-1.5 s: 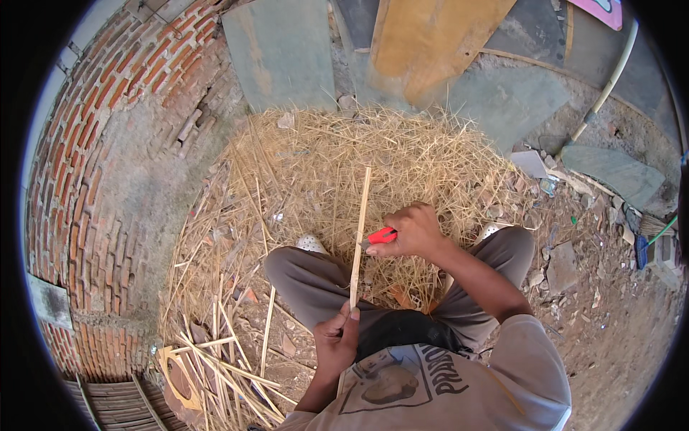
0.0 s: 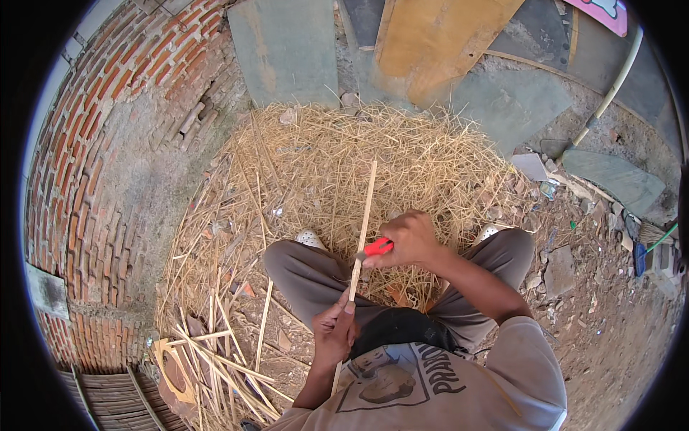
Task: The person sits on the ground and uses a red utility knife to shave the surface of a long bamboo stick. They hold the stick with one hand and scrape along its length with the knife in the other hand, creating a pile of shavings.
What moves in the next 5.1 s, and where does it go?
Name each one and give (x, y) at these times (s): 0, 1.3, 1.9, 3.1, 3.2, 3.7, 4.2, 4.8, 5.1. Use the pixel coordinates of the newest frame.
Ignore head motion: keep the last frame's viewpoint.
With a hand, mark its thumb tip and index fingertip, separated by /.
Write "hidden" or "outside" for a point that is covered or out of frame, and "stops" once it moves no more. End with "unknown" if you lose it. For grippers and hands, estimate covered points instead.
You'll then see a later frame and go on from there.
long bamboo stick: (355, 272) (359, 254) (366, 261) (379, 265) (366, 264) (363, 265) (355, 269) (360, 270) (365, 269)
red utility knife: (380, 247) (383, 234) (420, 187) (440, 154) (426, 174) (390, 229) (377, 251) (388, 224) (395, 218)
left hand: (351, 306)/(354, 286) (354, 300)/(355, 281) (359, 312)/(356, 289) (365, 320)/(362, 296) (359, 318)/(356, 295) (361, 308)/(357, 287) (355, 310)/(352, 291) (357, 314)/(356, 298) (361, 318)/(360, 303)
right hand: (365, 267)/(396, 243) (368, 254)/(400, 235) (398, 189)/(423, 199) (425, 149)/(442, 171) (407, 175)/(427, 186) (372, 246)/(403, 230) (362, 262)/(392, 245) (371, 236)/(399, 226) (374, 230)/(401, 224)

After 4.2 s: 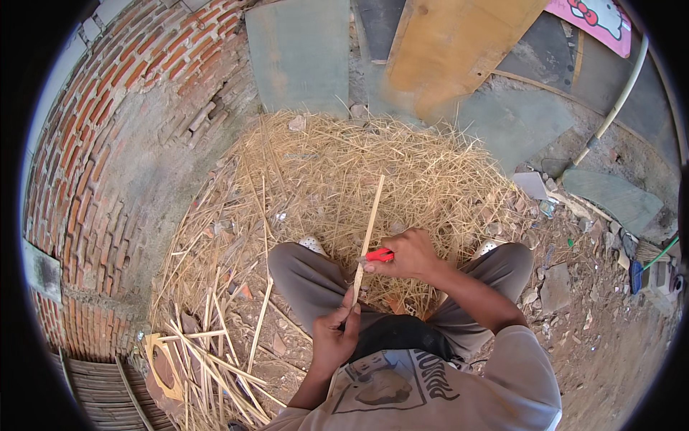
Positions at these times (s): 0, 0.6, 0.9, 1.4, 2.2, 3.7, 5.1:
red utility knife: (381, 255) (393, 230) (400, 225) (413, 213) (390, 246) (402, 230) (408, 215)
left hand: (357, 311)/(355, 293) (359, 315)/(359, 300) (363, 319)/(362, 305) (356, 312)/(354, 295) (365, 297)/(363, 276) (354, 309)/(355, 292) (353, 307)/(354, 287)
right hand: (366, 265)/(396, 250) (376, 240)/(403, 234) (380, 234)/(405, 232) (394, 216)/(414, 220) (374, 258)/(402, 240) (382, 244)/(410, 234) (388, 222)/(415, 224)

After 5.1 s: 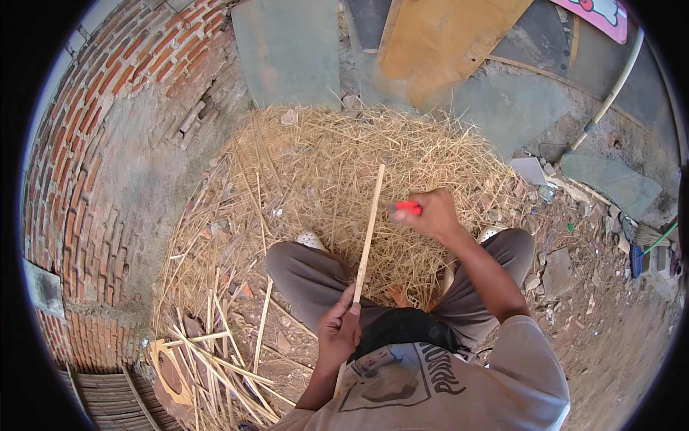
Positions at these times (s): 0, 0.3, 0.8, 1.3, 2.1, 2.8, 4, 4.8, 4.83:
long bamboo stick: (364, 261) (369, 260) (362, 271) (363, 267) (359, 267) (364, 273) (369, 256) (383, 269) (382, 268)
red utility knife: (410, 208) (400, 211) (387, 238) (387, 239) (385, 240) (389, 240) (402, 211) (420, 176) (427, 169)
left hand: (357, 305)/(358, 285) (360, 304)/(362, 282) (358, 303)/(362, 283) (360, 296)/(363, 276) (355, 303)/(356, 281) (358, 312)/(360, 290) (362, 306)/(360, 282) (371, 321)/(368, 297) (369, 320)/(367, 296)
right hand: (390, 216)/(417, 216) (377, 233)/(407, 225) (371, 251)/(400, 240) (374, 258)/(405, 235) (372, 258)/(398, 238) (374, 248)/(404, 234) (382, 228)/(413, 220) (416, 172)/(424, 197) (424, 166)/(429, 193)

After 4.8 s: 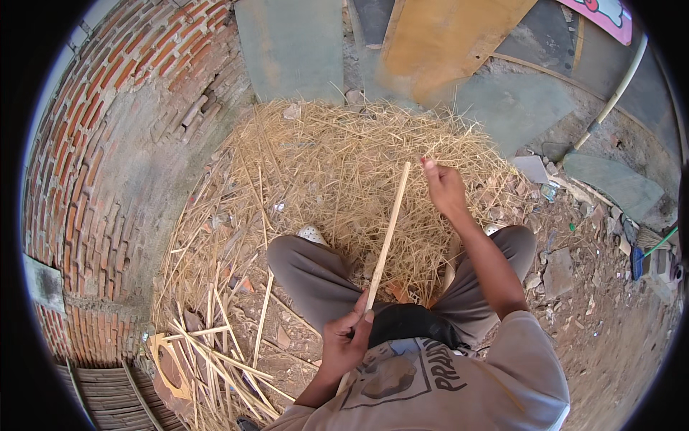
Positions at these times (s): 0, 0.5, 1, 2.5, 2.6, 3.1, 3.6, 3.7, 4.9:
long bamboo stick: (381, 264) (366, 251) (369, 248) (369, 253) (370, 253) (364, 255) (389, 272) (387, 257) (374, 240)
red utility knife: (427, 165) (394, 217) (403, 208) (397, 222) (403, 204) (430, 175) (431, 172) (428, 175) (399, 200)
left hand: (368, 316)/(366, 292) (361, 301)/(358, 278) (361, 300)/(360, 277) (363, 305)/(363, 285) (365, 307)/(365, 287) (361, 310)/(361, 290) (368, 319)/(381, 308) (365, 313)/(377, 302) (368, 296)/(374, 282)
right hand: (424, 162)/(429, 189) (373, 244)/(405, 229) (382, 228)/(414, 211) (379, 242)/(411, 223) (389, 212)/(420, 205) (415, 174)/(425, 189) (413, 165)/(415, 184) (410, 168)/(412, 186) (382, 215)/(412, 203)

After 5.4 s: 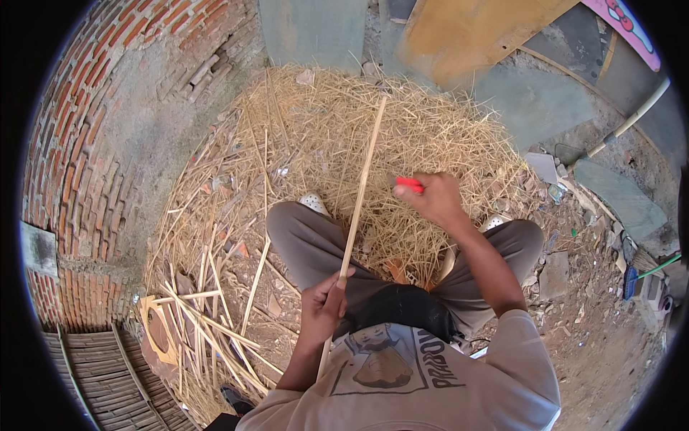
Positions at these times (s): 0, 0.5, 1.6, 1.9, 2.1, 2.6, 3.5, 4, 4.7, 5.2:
long bamboo stick: (354, 226) (370, 211) (364, 213) (378, 208) (389, 212) (379, 213) (370, 209) (377, 198) (374, 201) (373, 205)
red utility knife: (411, 185) (384, 229) (390, 233) (396, 212) (415, 182) (404, 202) (401, 186) (417, 173) (389, 220) (389, 216)
left hand: (343, 279)/(355, 271) (358, 261)/(370, 252) (346, 258)/(365, 255) (357, 255)/(375, 253) (364, 260)/(382, 259) (358, 266)/(377, 265) (355, 254)/(367, 250) (360, 270)/(368, 259) stops
right hand: (392, 192)/(418, 194) (371, 239)/(402, 223) (376, 249)/(405, 226) (379, 228)/(413, 214) (392, 199)/(424, 195) (385, 219)/(418, 205) (381, 182)/(392, 191) (398, 176)/(403, 186) (374, 231)/(408, 213) (375, 232)/(405, 212)

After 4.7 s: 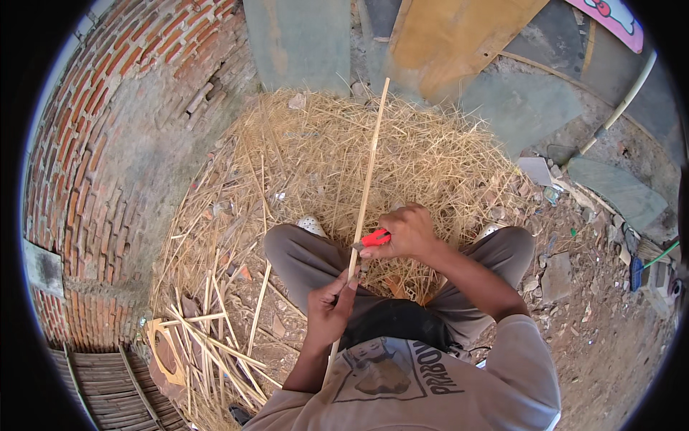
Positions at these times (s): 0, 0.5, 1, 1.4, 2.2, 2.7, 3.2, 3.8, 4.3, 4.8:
long bamboo stick: (361, 221) (360, 225) (364, 229) (363, 222) (383, 236) (352, 238) (364, 225) (369, 236) (355, 220) (374, 220)
red utility knife: (377, 238) (377, 234) (384, 220) (378, 236) (419, 173) (379, 232) (381, 231) (406, 173) (398, 180) (407, 168)
left hand: (354, 284)/(358, 268) (350, 286)/(358, 272) (352, 292)/(360, 280) (344, 283)/(360, 274) (356, 312)/(372, 307) (341, 305)/(351, 296) (352, 303)/(359, 288) (353, 309)/(358, 297) (340, 305)/(346, 294) (352, 313)/(360, 300)
right hand: (362, 249)/(396, 230) (363, 250)/(393, 229) (367, 232)/(396, 223) (363, 257)/(395, 237) (401, 182)/(433, 175) (365, 243)/(394, 230) (367, 237)/(398, 224) (390, 187)/(421, 177) (382, 182)/(410, 184) (389, 179)/(422, 173)

